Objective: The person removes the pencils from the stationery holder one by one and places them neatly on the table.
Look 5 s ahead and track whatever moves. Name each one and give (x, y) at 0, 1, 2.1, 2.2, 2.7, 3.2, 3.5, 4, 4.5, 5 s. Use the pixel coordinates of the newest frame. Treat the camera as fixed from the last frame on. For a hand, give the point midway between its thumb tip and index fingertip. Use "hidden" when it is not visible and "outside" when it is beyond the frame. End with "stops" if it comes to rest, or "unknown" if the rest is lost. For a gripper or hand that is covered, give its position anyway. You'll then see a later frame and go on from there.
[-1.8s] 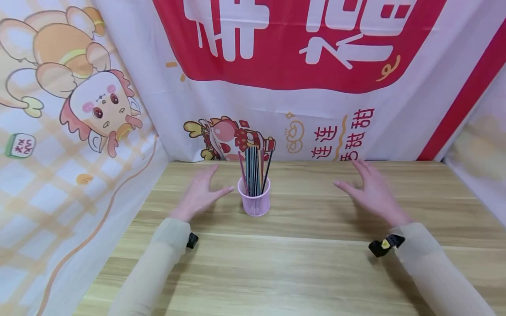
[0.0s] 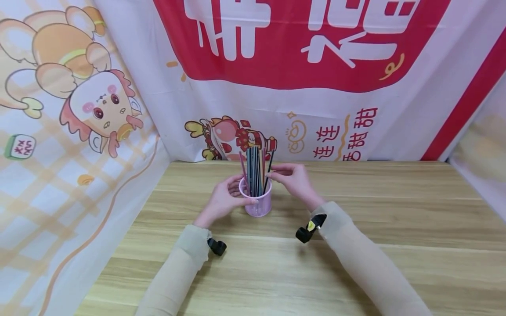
black pencil: (269, 171) (269, 171) (292, 145) (296, 145) (304, 155) (293, 182) (288, 196) (283, 205) (281, 207) (281, 209)
right hand: (265, 171) (267, 168) (292, 139) (295, 138) (303, 147) (292, 169) (286, 181) (279, 192) (277, 194) (276, 196)

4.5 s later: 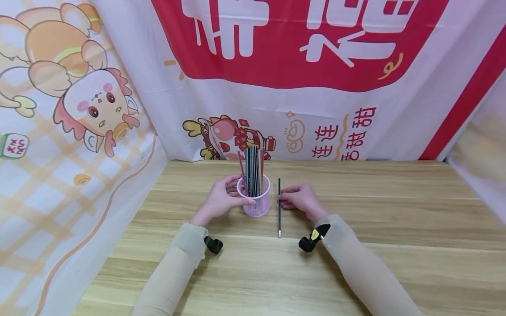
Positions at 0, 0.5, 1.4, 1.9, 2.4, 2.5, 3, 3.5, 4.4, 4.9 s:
right hand: (276, 194) (274, 196) (274, 196) (277, 188) (276, 171) (274, 169) (262, 166) (259, 167) stops

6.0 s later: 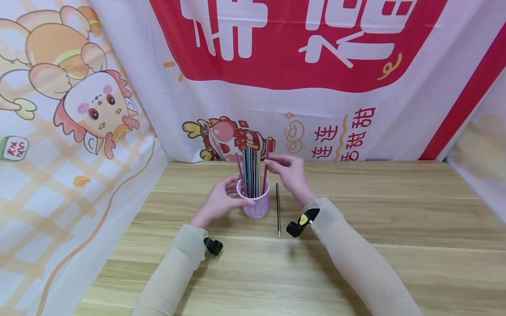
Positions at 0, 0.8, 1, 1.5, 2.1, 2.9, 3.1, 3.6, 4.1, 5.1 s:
dark red pencil: (266, 167) (277, 149) (280, 149) (289, 154) (295, 169) (294, 197) (293, 202) (290, 206) (289, 209) (288, 210)
right hand: (262, 159) (276, 138) (279, 137) (288, 141) (293, 155) (290, 181) (289, 186) (285, 191) (283, 193) (281, 196)

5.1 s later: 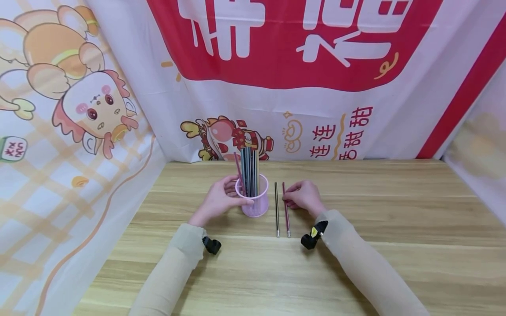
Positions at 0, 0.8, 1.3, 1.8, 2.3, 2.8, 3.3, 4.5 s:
right hand: (280, 195) (282, 185) (278, 167) (271, 162) (258, 168) (253, 172) (254, 171) (265, 159)

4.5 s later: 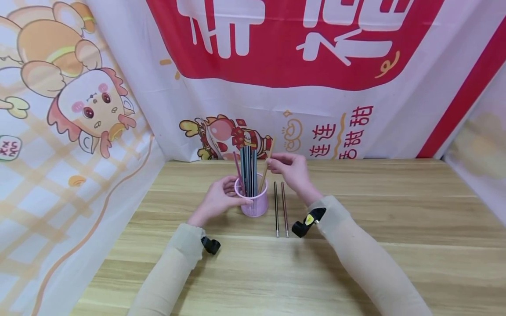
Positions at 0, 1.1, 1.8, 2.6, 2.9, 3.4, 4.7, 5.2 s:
yellow pencil: (266, 167) (298, 156) (300, 170) (297, 201) (296, 207) stops
right hand: (265, 158) (297, 142) (298, 159) (293, 187) (291, 192) (289, 195) (288, 194) (292, 178)

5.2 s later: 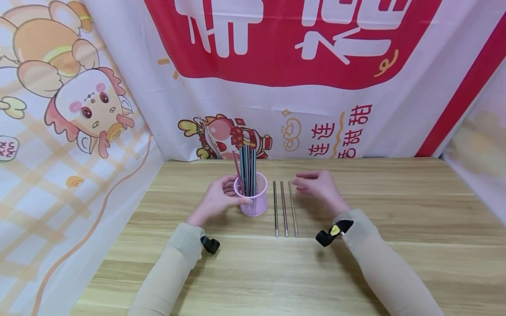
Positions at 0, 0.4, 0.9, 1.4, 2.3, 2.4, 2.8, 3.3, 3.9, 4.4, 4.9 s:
gray-green pencil: (255, 170) (255, 170) (255, 170) (255, 170) (255, 169) (256, 170) (260, 167) (266, 163) (285, 152) (298, 157) (305, 172)
right hand: (291, 178) (286, 164) (266, 161) (252, 167) (251, 167) (251, 166) (257, 163) (266, 152) (286, 141) (298, 146) (303, 160)

